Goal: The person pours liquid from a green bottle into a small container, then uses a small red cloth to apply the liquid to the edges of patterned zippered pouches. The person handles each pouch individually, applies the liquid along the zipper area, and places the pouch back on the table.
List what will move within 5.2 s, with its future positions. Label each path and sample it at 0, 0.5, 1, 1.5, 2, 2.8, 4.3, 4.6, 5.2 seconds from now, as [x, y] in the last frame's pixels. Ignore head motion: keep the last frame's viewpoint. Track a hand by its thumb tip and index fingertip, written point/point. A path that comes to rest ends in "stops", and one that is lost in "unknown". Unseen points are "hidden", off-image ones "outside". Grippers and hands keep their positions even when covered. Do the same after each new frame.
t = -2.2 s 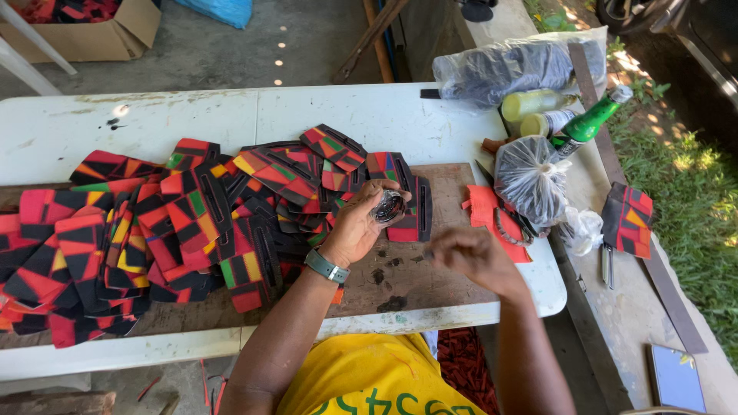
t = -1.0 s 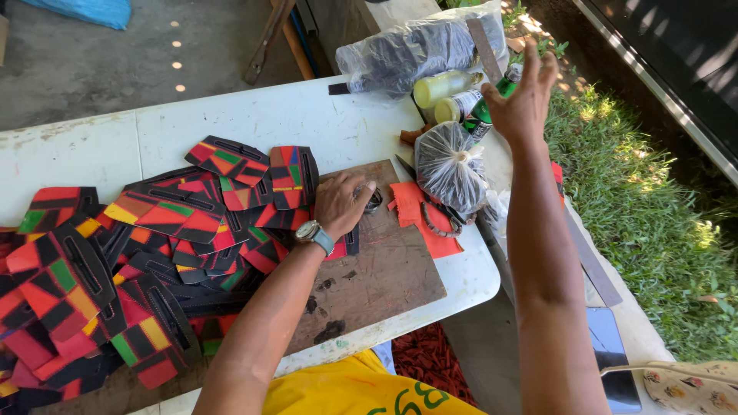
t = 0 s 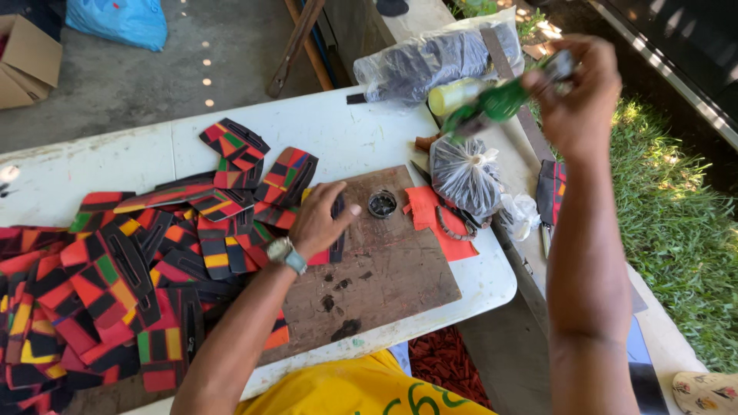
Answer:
green bottle: [498, 103] [308, 201] [313, 236] [306, 248] [306, 257] [375, 258] [472, 225] [475, 246] [499, 183]
silver bottle cap: [560, 66] [315, 157] [326, 210] [313, 220] [315, 233] [392, 228] [517, 166] [506, 191] [557, 128]
knotted clear bag of dark items: [466, 173] [466, 173] [466, 173] [504, 131] [489, 156] stops
large scissors with wrapped handles: [450, 213] [450, 213] [450, 213] [450, 213] [445, 195] [457, 201] stops
patterned zippered pouch: [235, 143] [235, 143] [235, 143] [235, 143] [235, 143] [235, 143] [235, 143] [235, 143] [226, 130]
left hand: [360, 204]/[344, 178] [337, 220]/[315, 190] [335, 258]/[315, 225] [331, 271]/[309, 242] [332, 281]/[311, 253] [397, 282]/[384, 234] [330, 281]/[326, 258] [342, 275]/[332, 246] [261, 155]/[243, 135]
right hand: [526, 77]/[553, 55] [422, 206]/[430, 180] [445, 215]/[468, 190] [531, 118]/[536, 104] [448, 220]/[458, 188] [378, 225]/[384, 195] [519, 151]/[525, 154] [499, 171]/[507, 164] [531, 132]/[541, 127]

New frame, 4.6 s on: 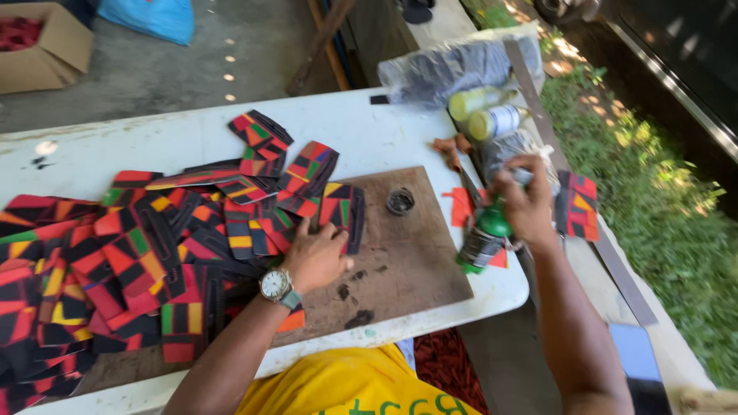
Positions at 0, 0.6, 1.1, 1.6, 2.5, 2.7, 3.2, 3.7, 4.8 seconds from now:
green bottle: [489, 231] [520, 178] [501, 212] [519, 213] [526, 187] [516, 196] [461, 211] [447, 210] [420, 249]
silver bottle cap: [521, 178] [581, 127] [538, 155] [579, 155] [603, 135] [591, 142] [525, 148] [512, 137] [458, 179]
patterned zippered pouch: [261, 134] [250, 116] [256, 136] [253, 153] hidden hidden hidden hidden hidden
patterned zippered pouch: [309, 171] [309, 171] [308, 159] [297, 190] [279, 224] stops
left hand: [355, 259]/[347, 231] [278, 144]/[262, 124] [333, 161]/[317, 127] [321, 208]/[313, 176] [253, 195]/[228, 168] [247, 222]/[226, 183] [257, 207]/[232, 161] [366, 258]/[356, 199] [396, 243]/[392, 183]
right hand: [513, 163]/[521, 156] [546, 126]/[556, 122] [528, 147]/[533, 141] [554, 141]/[563, 142] [557, 145]/[564, 147] [540, 142]/[541, 150] [496, 141]/[506, 137] [481, 126]/[496, 126] [463, 161]/[472, 155]

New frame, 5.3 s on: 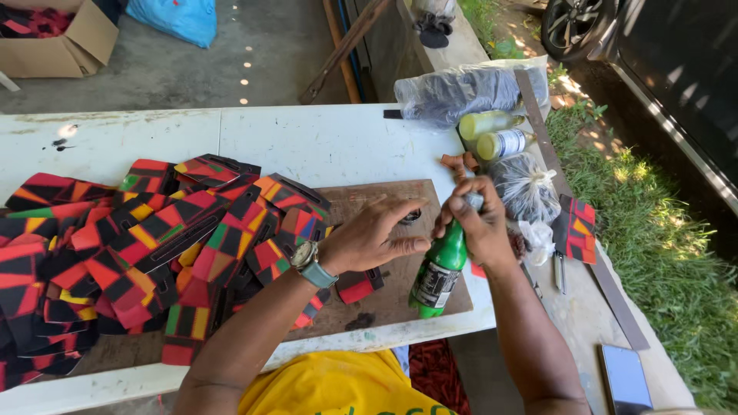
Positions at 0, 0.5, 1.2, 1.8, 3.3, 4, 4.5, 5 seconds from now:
green bottle: [444, 263] [425, 186] [404, 204] [389, 170] [388, 174] [377, 182] stops
silver bottle cap: [473, 202] hidden hidden [420, 158] [423, 171] [455, 171] [464, 168] [467, 167]
left hand: [423, 246]/[423, 196] [425, 209]/[412, 177] [401, 235]/[414, 198] [380, 190]/[383, 163] [374, 188]/[384, 166] [359, 195]/[375, 169] [356, 190]/[374, 174] [359, 187]/[375, 174]
right hand: [504, 178]/[506, 170] [447, 149]/[464, 153] [423, 171]/[445, 176] [418, 157]/[426, 153] [424, 179]/[419, 163] [454, 178]/[462, 158] [464, 177]/[476, 146] [467, 175]/[479, 146]

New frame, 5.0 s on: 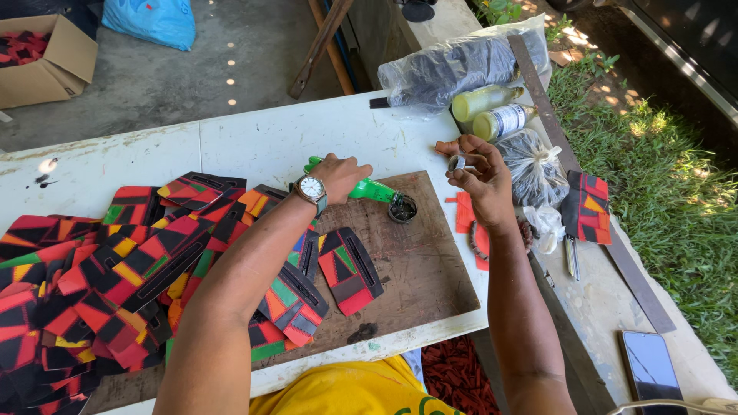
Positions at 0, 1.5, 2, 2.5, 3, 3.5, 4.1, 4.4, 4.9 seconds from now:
green bottle: [364, 189] [370, 185] [373, 182] [375, 182] [378, 181] [378, 182] [382, 178] [375, 198] [377, 190]
silver bottle cap: [457, 164] [433, 179] [413, 184] [414, 181] [416, 180] [416, 179] [419, 174] hidden hidden
left hand: [346, 191]/[362, 176] [352, 198]/[366, 172] [355, 194]/[368, 167] [357, 193]/[369, 167] [363, 195]/[372, 168] [363, 195]/[372, 170] [362, 192]/[372, 169] [356, 229]/[380, 201] [363, 225]/[376, 197]
right hand: [457, 173]/[469, 139] [433, 191]/[435, 174] [417, 196]/[420, 179] [415, 178]/[422, 186] [416, 178]/[420, 167] [413, 181]/[422, 173] [414, 180]/[421, 180] [415, 163]/[425, 170] [424, 148]/[429, 162]

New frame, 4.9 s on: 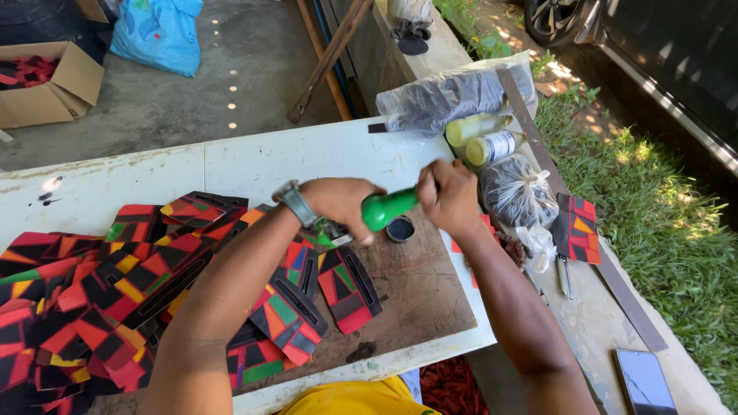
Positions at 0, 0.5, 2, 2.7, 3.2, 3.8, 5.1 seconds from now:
green bottle: [379, 210] [390, 194] [544, 126] [444, 133] [444, 125] [451, 117] [451, 117]
silver bottle cap: hidden hidden [575, 110] [456, 100] [457, 91] [465, 79] [465, 79]
large scissors with wrapped handles: [505, 246] [505, 246] [505, 246] [505, 246] [505, 246] [505, 246] [558, 258]
left hand: [365, 243]/[378, 216] [378, 222]/[377, 196] [384, 337]/[403, 308] [374, 315]/[369, 305] [352, 309]/[349, 297] [341, 326]/[337, 309] [480, 276]/[475, 279]
right hand: [424, 170]/[428, 184] [431, 161]/[439, 179] [562, 116]/[579, 103] [445, 110]/[465, 92] [449, 106]/[459, 80] [501, 158]/[505, 149] [525, 296]/[534, 256]

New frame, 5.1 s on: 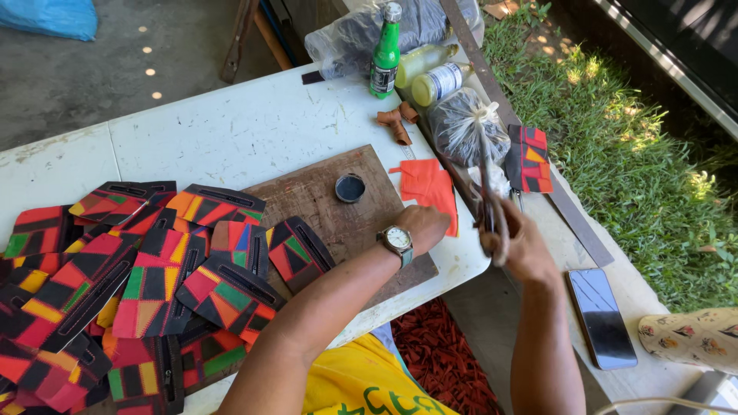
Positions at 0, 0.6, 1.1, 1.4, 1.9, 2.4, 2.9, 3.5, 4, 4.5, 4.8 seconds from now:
large scissors with wrapped handles: [491, 207] [477, 266] [457, 283] [456, 280] [455, 281] [465, 278] [466, 278] [462, 275] [462, 260] stops
red cloth: [428, 190] [423, 192] [449, 215] [451, 204] [444, 212] [468, 208] [457, 229] [478, 248] stops
small red cloth piece: hidden hidden hidden hidden hidden hidden hidden [433, 197] [464, 190] [457, 194] [456, 196]
left hand: [438, 224]/[434, 228] [424, 197]/[427, 186] [440, 220]/[441, 179] [446, 206]/[446, 200] [440, 222]/[442, 202] [453, 233]/[453, 210] [449, 244]/[451, 220] [438, 197]/[426, 191] [467, 187]/[455, 186] [461, 192]/[447, 189] [458, 194]/[445, 191]
right hand: [478, 240]/[485, 198] [472, 263]/[453, 261] [445, 288]/[426, 277] [440, 282]/[427, 273] [441, 288]/[425, 272] [453, 288]/[439, 284] [456, 283]/[440, 274] [448, 286]/[436, 267] [442, 267]/[431, 271] [452, 265]/[439, 262] [450, 265]/[436, 256]

